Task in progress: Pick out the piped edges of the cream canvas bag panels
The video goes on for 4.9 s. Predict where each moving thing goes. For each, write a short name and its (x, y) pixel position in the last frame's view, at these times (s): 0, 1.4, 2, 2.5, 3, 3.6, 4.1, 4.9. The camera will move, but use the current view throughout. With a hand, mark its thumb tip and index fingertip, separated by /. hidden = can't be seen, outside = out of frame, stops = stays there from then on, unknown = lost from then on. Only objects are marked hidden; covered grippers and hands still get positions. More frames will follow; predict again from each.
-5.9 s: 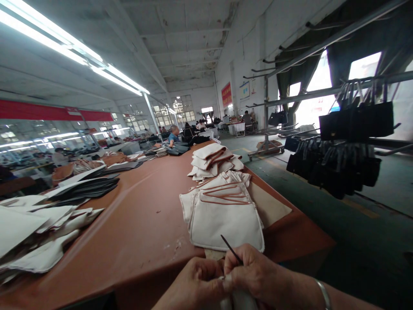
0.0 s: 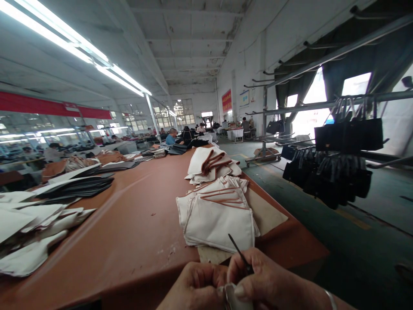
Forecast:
thin metal awl with red handle: (244, 259) (245, 261) (247, 287) (255, 273) (255, 273) (254, 273) (254, 274) (253, 269)
cream canvas bag panel with brown trim: (236, 298) (228, 302) (220, 291) (232, 302) (225, 298) (222, 299) (227, 306) (221, 309)
left hand: (238, 300)/(219, 300) (249, 306)/(226, 305) (227, 276)/(216, 309) (232, 304)/outside (230, 302)/outside (230, 305)/outside unknown
right hand: (235, 304)/(232, 290) (233, 306)/(236, 293) (230, 301)/(242, 309) (241, 298)/(242, 293) outside (231, 300)/outside outside/(233, 307) outside

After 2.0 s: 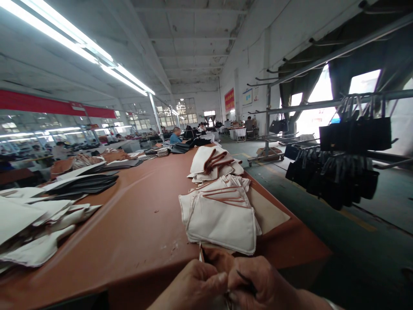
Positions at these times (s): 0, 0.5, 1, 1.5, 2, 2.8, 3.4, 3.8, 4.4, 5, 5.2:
thin metal awl with red handle: (248, 282) (256, 268) (256, 268) (255, 268) (255, 268) (254, 263) (253, 260) (255, 262) (254, 273) (261, 288) (253, 269)
cream canvas bag panel with brown trim: (222, 284) (234, 294) (226, 291) (223, 292) (229, 298) (223, 301) (231, 306) (235, 309) (235, 306) (230, 298) (238, 308)
left hand: (228, 270)/(217, 302) (233, 295)/outside (231, 294)/outside (231, 296)/outside unknown
right hand: (232, 294)/(243, 302) (242, 290)/(243, 286) (235, 306)/outside (232, 293)/(232, 304) outside/(235, 299) outside outside/(239, 290) outside/(237, 292) outside/(241, 304) outside (244, 294)/(246, 301)

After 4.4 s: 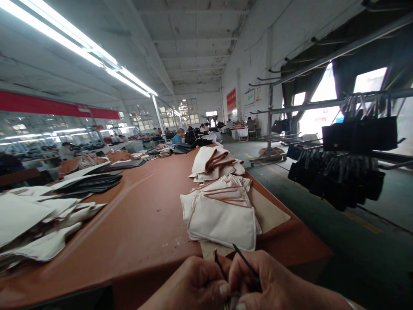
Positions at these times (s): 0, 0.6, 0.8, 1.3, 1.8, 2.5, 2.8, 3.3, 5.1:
thin metal awl with red handle: (250, 267) (256, 281) (248, 263) (241, 276) (249, 265) (243, 236) (248, 235) (226, 283) (241, 249)
cream canvas bag panel with brown trim: (230, 297) (226, 290) (233, 299) (223, 290) (229, 301) (219, 295) (224, 301) outside (229, 275)
left hand: (233, 287)/outside (224, 309)/outside (218, 309)/outside outside (237, 304)/(214, 309) (200, 298)/(200, 303) outside (190, 274)/outside (216, 269)/(219, 279)
right hand: outside/(236, 296) outside/(243, 307) (237, 284)/(241, 293) outside (238, 305)/(241, 307) (231, 273)/(226, 264) (241, 255)/(236, 235) outside (230, 275)/(231, 274)

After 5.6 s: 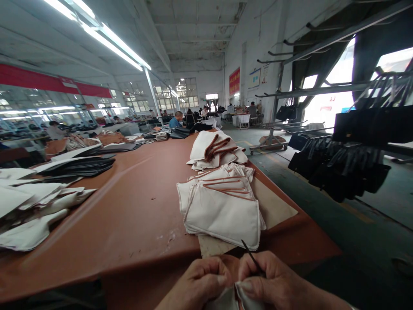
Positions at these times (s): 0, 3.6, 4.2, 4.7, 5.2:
thin metal awl with red handle: (256, 263) (234, 144) (239, 187) (232, 197) (240, 256)
cream canvas bag panel with brown trim: (234, 295) (202, 127) (211, 141) stops
cream canvas bag panel with brown trim: (223, 217) (223, 217) (227, 213) (223, 235) (212, 288)
left hand: (232, 292)/(224, 295) (221, 212)/(226, 204) (235, 211)/(239, 214) unknown
right hand: (243, 292)/(247, 292) (216, 142)/(217, 143) (232, 191)/(233, 191) (225, 210)/(220, 204) (222, 302)/(224, 282)

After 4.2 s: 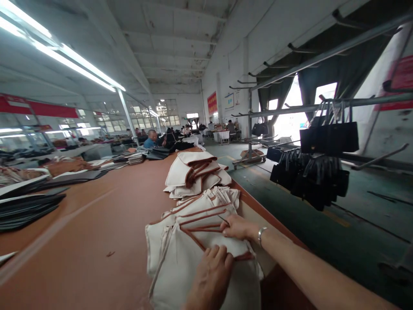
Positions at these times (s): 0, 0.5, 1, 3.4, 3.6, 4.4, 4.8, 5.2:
thin metal awl with red handle: (227, 222) (220, 250) outside hidden hidden outside outside outside
cream canvas bag panel with brown trim: (216, 269) outside hidden hidden hidden hidden hidden hidden
right hand: (220, 231)/(221, 228) (211, 276)/(204, 265) unknown

